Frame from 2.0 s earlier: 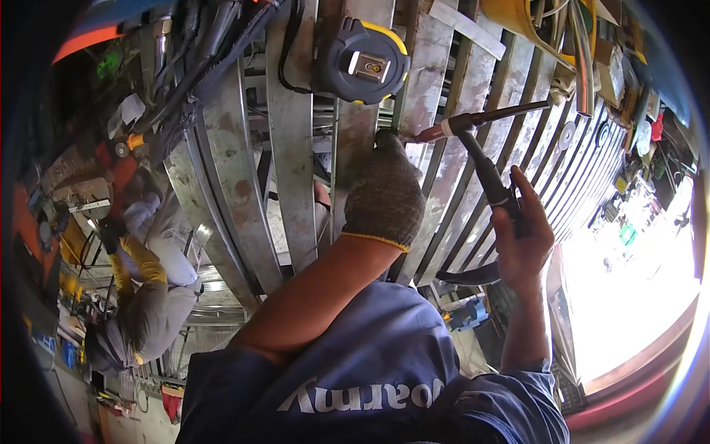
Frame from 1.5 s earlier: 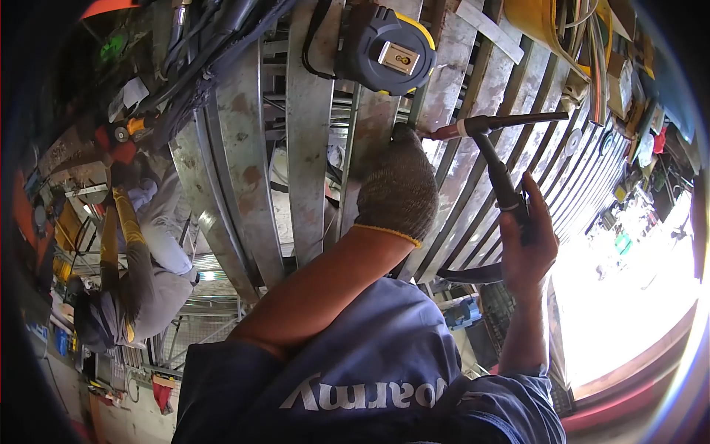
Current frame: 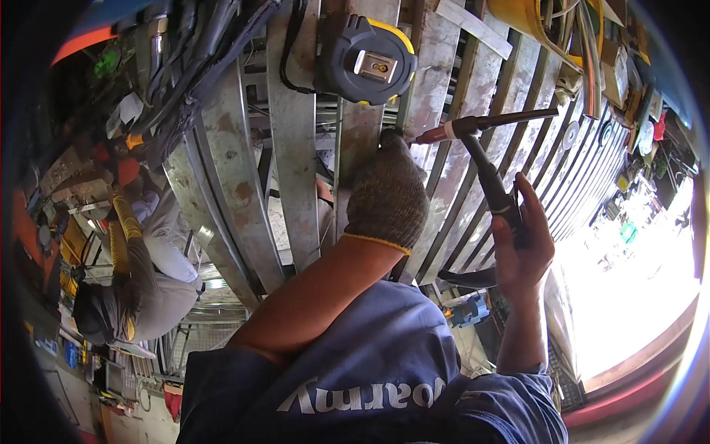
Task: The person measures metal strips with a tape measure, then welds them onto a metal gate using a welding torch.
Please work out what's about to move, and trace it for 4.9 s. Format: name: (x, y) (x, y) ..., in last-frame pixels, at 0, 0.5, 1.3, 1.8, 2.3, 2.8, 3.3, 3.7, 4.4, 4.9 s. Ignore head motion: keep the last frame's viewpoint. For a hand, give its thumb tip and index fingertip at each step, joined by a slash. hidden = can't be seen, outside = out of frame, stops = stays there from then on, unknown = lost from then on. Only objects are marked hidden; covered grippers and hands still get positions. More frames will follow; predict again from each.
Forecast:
black TIG welding torch: (488, 174) (486, 180) (494, 182) (493, 180) (508, 168) (514, 232) (522, 236) (522, 236) (522, 236) (508, 190)
left hand: (412, 171)/(402, 155) (411, 173)/(402, 156) (412, 168)/(402, 153) (406, 167)/(396, 151) (406, 150)/(391, 138) (408, 149)/(397, 133) (446, 132)/(443, 108) (454, 150)/(452, 128) (420, 142)/(413, 123) (413, 158)/(389, 142)
right hand: (495, 219)/(522, 179) (491, 223)/(516, 184) (497, 230)/(546, 195) (495, 227)/(541, 193) (495, 203)/(522, 184) (474, 242)/(511, 210) unknown

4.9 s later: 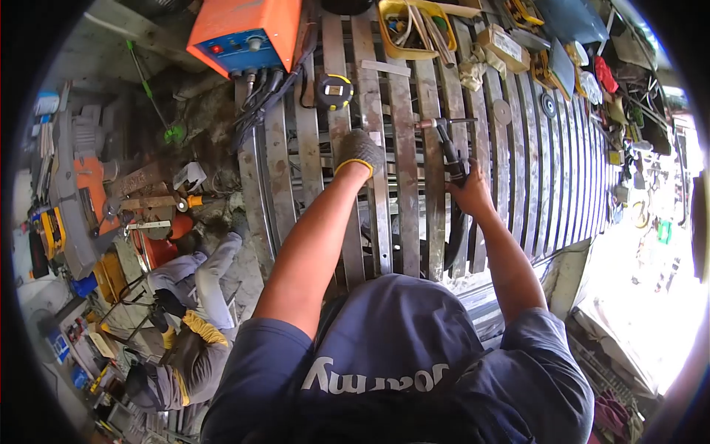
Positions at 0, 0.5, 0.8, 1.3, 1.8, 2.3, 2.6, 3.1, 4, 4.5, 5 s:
black TIG welding torch: (449, 150) (495, 161) (459, 145) (444, 147) (436, 161) (435, 168) (435, 169) (438, 171) (448, 154) (505, 219) (475, 316)
left hand: (378, 147)/(364, 145) (368, 149)/(350, 144) (364, 148)/(344, 143) (362, 149)/(350, 147) (356, 146)/(349, 144) (348, 144)/(340, 141) (351, 143)/(341, 140) (361, 135)/(354, 133) (360, 147)/(350, 144) (375, 169)/(355, 146) (406, 306)/(406, 275)
right hand: (453, 179)/(471, 155) (487, 193)/(506, 153) (451, 158)/(460, 128) (438, 159)/(445, 134) (436, 162)/(442, 140) (434, 166)/(441, 144) (434, 166)/(441, 144) (436, 171)/(440, 148) (436, 164)/(451, 142) (481, 227)/(500, 205) (446, 316)/(473, 294)

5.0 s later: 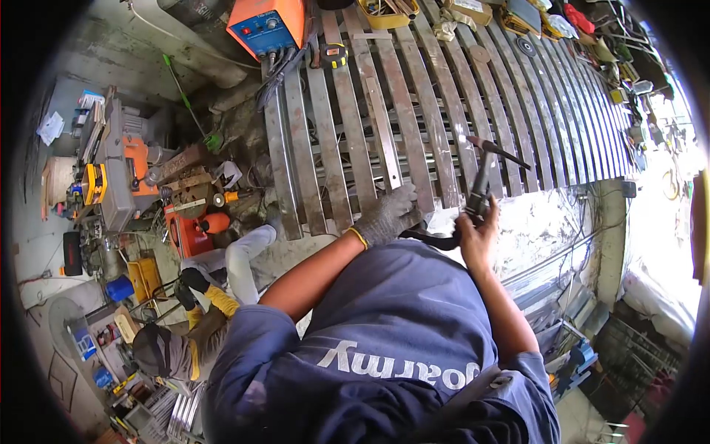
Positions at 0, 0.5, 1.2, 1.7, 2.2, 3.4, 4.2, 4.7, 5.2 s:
black TIG welding torch: (481, 183) (299, 210) (301, 158) (304, 155) (300, 156) (299, 169) (299, 169) hidden hidden
left hand: (418, 215)/(413, 183) (330, 231)/(324, 230) (309, 176)/(302, 180) (305, 170)/(291, 166) (305, 170)/(293, 162) (444, 211)/(440, 207) (543, 103)/(538, 102) (544, 47)/(534, 41) (578, 141)/(578, 126)
right hand: (461, 217)/(485, 192) (434, 263)/(429, 240) (474, 339)/(476, 332) (450, 401)/(452, 390) (462, 354)/(468, 346) (486, 328)/(490, 324) (548, 320)/(549, 316) (596, 290)/(596, 288) (665, 158)/(666, 154)

